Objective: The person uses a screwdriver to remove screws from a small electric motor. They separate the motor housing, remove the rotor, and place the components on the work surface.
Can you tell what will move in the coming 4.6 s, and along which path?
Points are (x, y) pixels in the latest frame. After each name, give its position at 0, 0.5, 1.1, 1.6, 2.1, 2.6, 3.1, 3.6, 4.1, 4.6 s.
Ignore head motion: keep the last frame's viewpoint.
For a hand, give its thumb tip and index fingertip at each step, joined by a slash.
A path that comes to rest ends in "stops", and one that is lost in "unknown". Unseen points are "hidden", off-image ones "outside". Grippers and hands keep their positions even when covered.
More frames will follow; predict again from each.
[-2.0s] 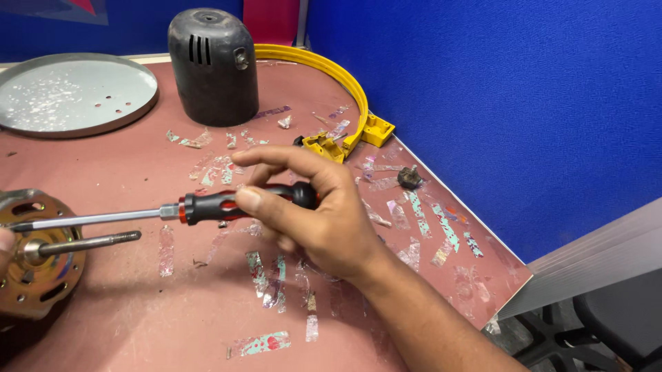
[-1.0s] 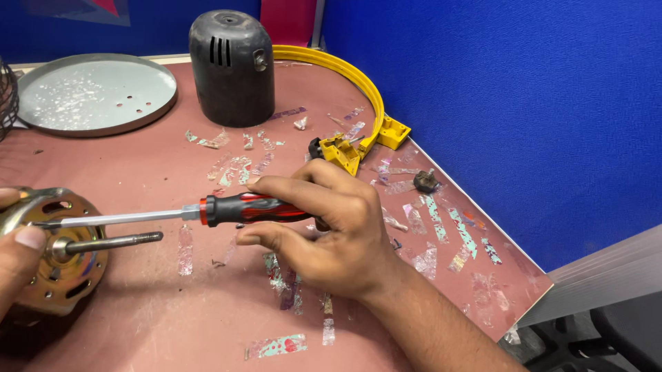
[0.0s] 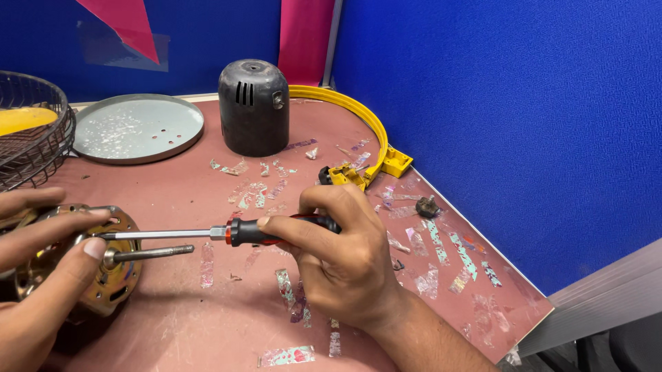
brass-colored electric motor with shaft: (67, 260) (74, 260) (76, 267) (73, 258) (53, 260) (50, 260) (59, 264) (57, 254) (57, 254) (45, 262)
left hand: (95, 249)/(92, 222) (95, 243)/(96, 224) (93, 244)/(89, 229) (94, 269)/(101, 275) (126, 290)/(32, 237) (85, 269)/(16, 224) (90, 278)/(14, 232) (77, 265)/(13, 219) (81, 269)/(16, 224) (87, 267)/(11, 226)
right hand: (292, 237)/(270, 220) (288, 233)/(302, 181) (284, 242)/(293, 185) (300, 235)/(308, 173) (308, 251)/(294, 200) (289, 235)/(281, 197) (284, 256)/(270, 218) (273, 250)/(268, 212) (276, 244)/(264, 214) (282, 245)/(281, 203)

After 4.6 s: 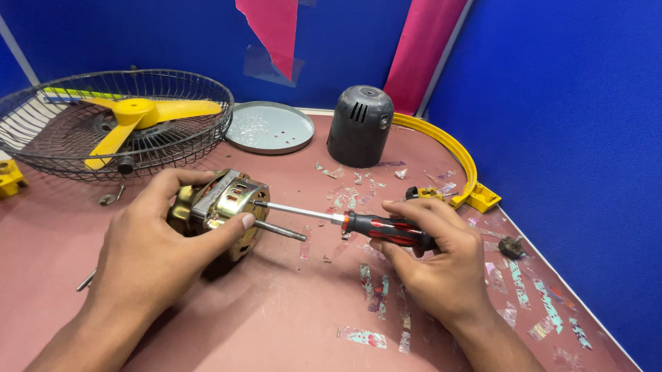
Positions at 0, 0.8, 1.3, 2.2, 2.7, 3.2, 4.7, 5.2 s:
red and black screwdriver: (348, 221) (334, 218) (333, 222) (336, 213) (386, 219) (394, 213) (339, 250) (340, 251)
brass-colored electric motor with shaft: (222, 210) (210, 211) (210, 213) (214, 204) (280, 198) (295, 197) (231, 222) (232, 226)
brass-colored motor end cover: (186, 205) (169, 206) (166, 208) (171, 200) hidden hidden (200, 217) (201, 217)
left hand: (247, 220)/(208, 181) (234, 219)/(197, 180) (235, 217)/(197, 185) (233, 212)/(198, 178) (300, 209)/(268, 174) (315, 210)/(282, 168) (248, 232)/(216, 192) (250, 236)/(211, 185)
right hand: (381, 241)/(389, 205) (369, 245)/(367, 210) (363, 243)/(363, 217) (364, 233)/(370, 202) (403, 234)/(411, 207) (412, 226)/(418, 203) (362, 275)/(364, 245) (358, 265)/(360, 245)

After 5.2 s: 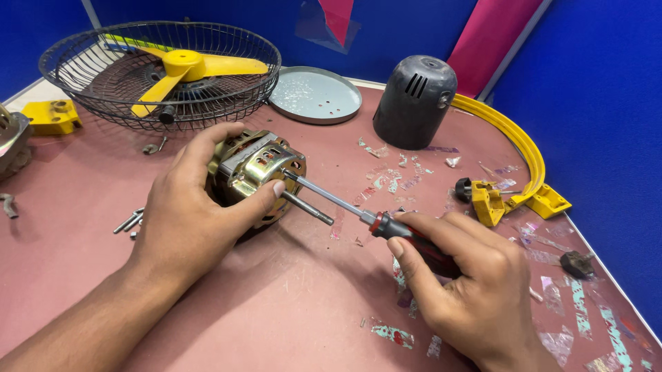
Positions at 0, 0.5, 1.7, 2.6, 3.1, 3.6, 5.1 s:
red and black screwdriver: (378, 223) (376, 226) (376, 228) (365, 215) (367, 215) stops
brass-colored electric motor with shaft: (259, 176) (256, 175) (259, 172) (262, 162) stops
brass-colored motor end cover: (224, 158) (222, 159) (233, 149) (234, 143) stops
left hand: (277, 190)/(240, 125) (276, 190)/(239, 130) (271, 215)/(240, 126) (378, 218)/(389, 257) (370, 219)/(389, 240) (378, 231)/(394, 244) (376, 229)/(397, 237)
right hand: (398, 243)/(403, 219) (394, 249)/(393, 221) (398, 262)/(398, 220) (397, 248)/(389, 228) (436, 280)/(455, 240) (423, 292)/(443, 254) (418, 282)/(441, 237)

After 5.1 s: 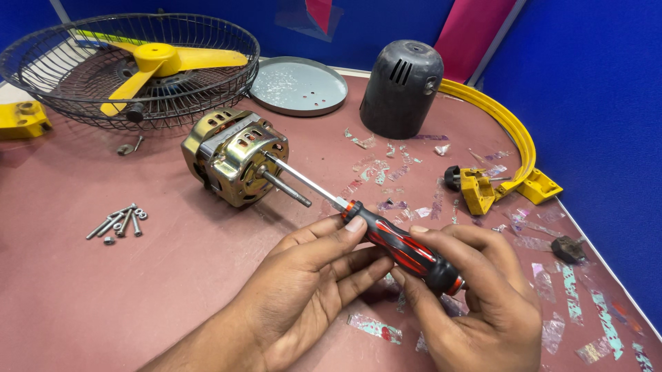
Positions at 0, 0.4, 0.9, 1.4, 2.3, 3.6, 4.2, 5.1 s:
left hand: (355, 221)/(377, 229) (353, 218)/(378, 230) (348, 213)/(364, 230) (354, 216)/(367, 242) (351, 215)/(369, 234) (352, 213)/(369, 226) (358, 216)/(369, 226) (352, 212)/(364, 225)
right hand: (401, 274)/(421, 227) (406, 276)/(429, 234) (406, 269)/(421, 226) (409, 272)/(430, 241) (403, 284)/(420, 247) (407, 276)/(431, 221) (412, 278)/(420, 237) (403, 276)/(428, 228)

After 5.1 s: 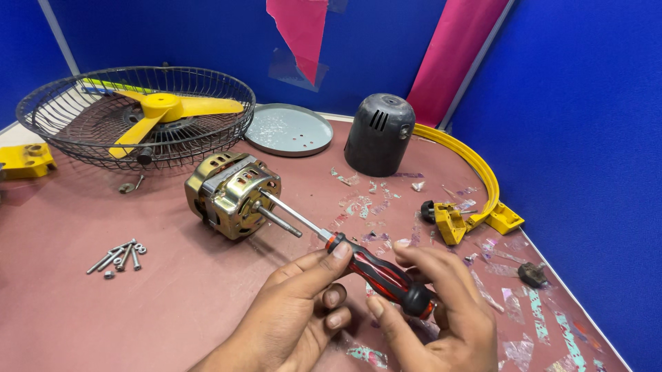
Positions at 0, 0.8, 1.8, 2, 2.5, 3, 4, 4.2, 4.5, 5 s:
red and black screwdriver: (334, 242) (334, 239) (333, 239) (338, 239) (339, 243) (404, 248) (311, 199) stops
left hand: (338, 246)/(349, 257) (335, 247)/(347, 254) (340, 250)/(353, 259) (340, 254)/(351, 255) (340, 249)/(357, 252) (237, 190)/(206, 153) (250, 233)/(206, 168) stops
right hand: (384, 303)/(404, 259) (379, 306)/(400, 260) (375, 288)/(388, 254) (382, 295)/(394, 256) (368, 306)/(383, 255) (374, 268)/(382, 260) (270, 196)/(274, 207) (268, 203)/(274, 203) (268, 209)/(274, 202) (271, 202)/(279, 192)

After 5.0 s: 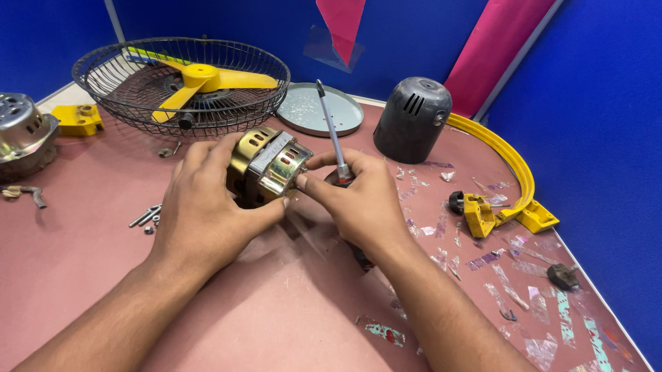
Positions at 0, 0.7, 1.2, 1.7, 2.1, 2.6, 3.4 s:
red and black screwdriver: (344, 179) (361, 184) (357, 187) (363, 190) (365, 190) (386, 186) (396, 188)
brass-colored electric motor with shaft: (270, 165) (275, 176) (278, 178) (280, 184) (281, 187) (309, 190) (322, 190)
brass-colored motor end cover: (248, 154) (252, 168) (256, 170) (258, 177) (255, 179) (219, 170) (229, 181)
left hand: (279, 207)/(239, 135) (256, 198)/(249, 125) (259, 208)/(280, 141) (260, 214)/(278, 151) (260, 220)/(278, 148) (214, 208)/(227, 135) (222, 224)/(227, 125)
right hand: (304, 174)/(312, 165) (327, 198)/(328, 192) (330, 201)/(330, 194) (333, 203)/(335, 197) (336, 205)/(335, 200) (355, 203)/(353, 197) (363, 208)/(359, 197)

